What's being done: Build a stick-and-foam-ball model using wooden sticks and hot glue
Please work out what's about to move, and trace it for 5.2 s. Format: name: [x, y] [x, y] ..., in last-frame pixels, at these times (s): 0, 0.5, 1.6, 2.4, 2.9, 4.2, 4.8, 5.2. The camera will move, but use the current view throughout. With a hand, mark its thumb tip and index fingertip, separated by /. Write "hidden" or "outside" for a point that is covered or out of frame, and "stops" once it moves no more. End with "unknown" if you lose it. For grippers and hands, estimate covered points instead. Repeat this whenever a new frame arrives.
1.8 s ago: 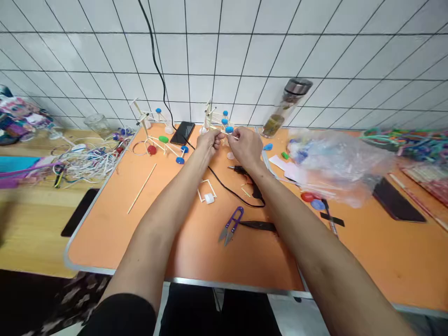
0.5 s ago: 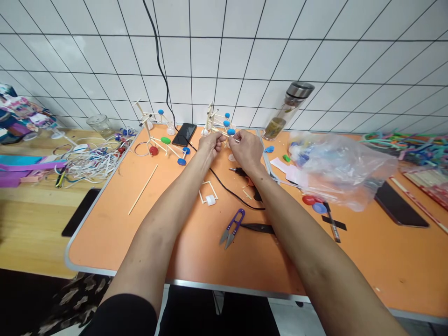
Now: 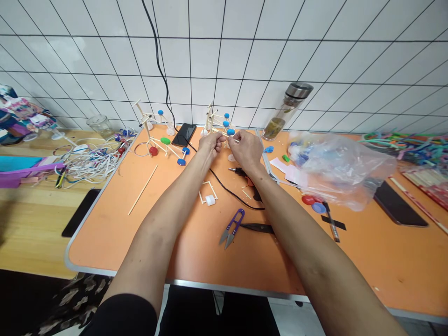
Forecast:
red-handled long-nose pliers: [266, 229] [266, 229] [266, 229] [266, 229] [266, 229] [283, 229] [256, 176] [249, 169]
thin wooden stick: [227, 137] [226, 137] [226, 140] [234, 167] [235, 173] [236, 162] [217, 146] [222, 150]
left hand: [222, 132]/[221, 135] [222, 131]/[220, 135] [222, 137]/[221, 141] [230, 168]/[234, 168] [231, 175]/[231, 179] [222, 168]/[221, 171] [209, 156]/[207, 160] [221, 158]/[215, 162]
right hand: [232, 138]/[233, 141] [231, 138]/[232, 141] [234, 141]/[232, 143] [245, 170]/[241, 172] [242, 175]/[239, 178] [296, 242]/[290, 229] [252, 184]/[242, 191] [246, 184]/[239, 178]

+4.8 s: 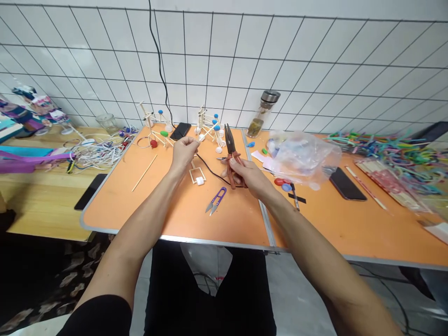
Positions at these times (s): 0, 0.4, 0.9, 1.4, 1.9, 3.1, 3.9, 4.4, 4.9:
thin wooden stick: [204, 135] [207, 137] [221, 146] [224, 149] [223, 151] [222, 153] [222, 153] [223, 153] [228, 150]
left hand: [199, 143]/[197, 146] [206, 143]/[203, 147] [218, 152]/[213, 155] [219, 155]/[216, 159] [219, 156]/[217, 158] [217, 157]/[217, 158] [218, 157]/[217, 158] [219, 158]/[218, 160] [226, 157]/[224, 149]
right hand: [226, 158]/[223, 169] [224, 160]/[221, 161] [223, 166]/[219, 161] [225, 169]/[221, 161] [226, 169]/[223, 163] [226, 170]/[222, 163] [227, 170]/[223, 163] [228, 169]/[227, 171] [230, 167]/[230, 170]

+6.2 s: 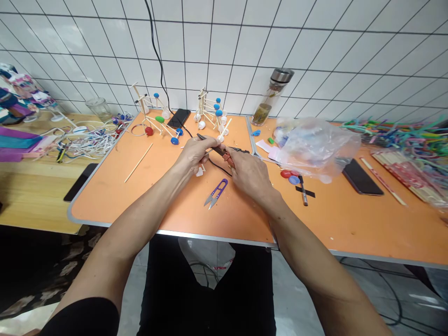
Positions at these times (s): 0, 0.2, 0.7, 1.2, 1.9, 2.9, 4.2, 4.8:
red-handled long-nose pliers: [221, 152] [224, 153] [245, 178] [257, 202] stops
thin wooden stick: [222, 134] [219, 133] [209, 124] [218, 135] [217, 140] [227, 146] stops
left hand: [220, 141]/[219, 146] [218, 138]/[217, 143] [207, 134]/[203, 137] [215, 142]/[214, 146] [222, 126]/[221, 142] [233, 142]/[227, 147] [235, 148]/[225, 150] [236, 146]/[233, 148]
right hand: [233, 162]/[225, 153] [234, 160]/[227, 155] [252, 185]/[248, 175] [257, 209]/[253, 195] [240, 147]/[233, 150] [227, 154]/[230, 162] [232, 151]/[229, 153] [234, 147]/[233, 153]

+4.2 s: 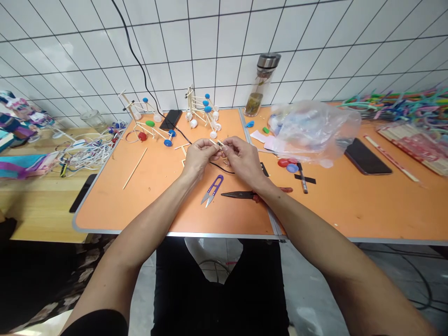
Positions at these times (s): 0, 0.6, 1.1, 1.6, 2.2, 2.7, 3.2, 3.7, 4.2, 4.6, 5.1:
thin wooden stick: [218, 144] [219, 142] [218, 142] [218, 141] [218, 141] [218, 141] [218, 142] [216, 141] [217, 142] [222, 154] [221, 158]
left hand: [225, 144]/[216, 146] [224, 141]/[222, 144] [226, 141]/[222, 144] [215, 134]/[211, 138] [220, 135]/[216, 138] [222, 136]/[218, 137] [217, 135]/[213, 139] [216, 134]/[212, 138] [219, 136]/[215, 139] [222, 155]/[220, 157] [226, 162]/[219, 168]
right hand: [223, 147]/[220, 149] [223, 143]/[223, 149] [221, 144]/[223, 150] [236, 128]/[233, 134] [222, 140]/[224, 147] [223, 142]/[226, 150] [231, 132]/[228, 144] [222, 139]/[225, 147] [222, 144]/[227, 150] [229, 154]/[231, 159] [232, 157]/[229, 159]

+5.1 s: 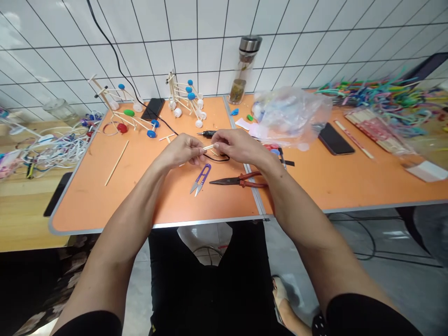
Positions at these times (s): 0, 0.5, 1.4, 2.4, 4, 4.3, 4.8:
red-handled long-nose pliers: [239, 181] [239, 181] [239, 181] [241, 182] [208, 128] stops
thin wooden stick: [209, 147] [208, 130] [210, 139] [202, 136] [195, 124] stops
left hand: [213, 151]/[206, 158] [200, 138]/[204, 144] [215, 140]/[211, 146] [207, 140]/[205, 144] [197, 130]/[200, 125] stops
right hand: [219, 146]/[217, 148] [208, 121]/[214, 136] [212, 134]/[217, 140] [250, 186]/[247, 176] [208, 138]/[204, 138] [209, 139]/[205, 138] [210, 140]/[207, 140]

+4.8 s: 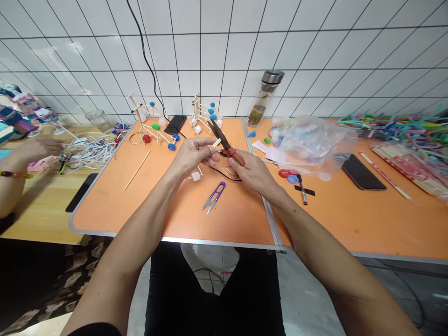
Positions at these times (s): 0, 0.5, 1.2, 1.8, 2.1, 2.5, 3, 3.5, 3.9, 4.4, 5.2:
red-handled long-nose pliers: [227, 148] [228, 149] [228, 149] [227, 149] [228, 148] [229, 149] [246, 157] [243, 206] stops
thin wooden stick: [216, 144] [215, 144] [216, 145] [215, 145] [216, 144] [216, 145] [206, 136] [204, 138] [210, 142] [220, 147] [221, 148]
left hand: [217, 150]/[221, 145] [217, 150]/[220, 145] [216, 151]/[220, 146] [217, 151]/[221, 147] [220, 151]/[221, 146] [219, 151]/[220, 147] [211, 139]/[210, 137] [211, 138]/[206, 140] [219, 139]/[209, 142] [225, 143]/[219, 145] [228, 145]/[219, 145]

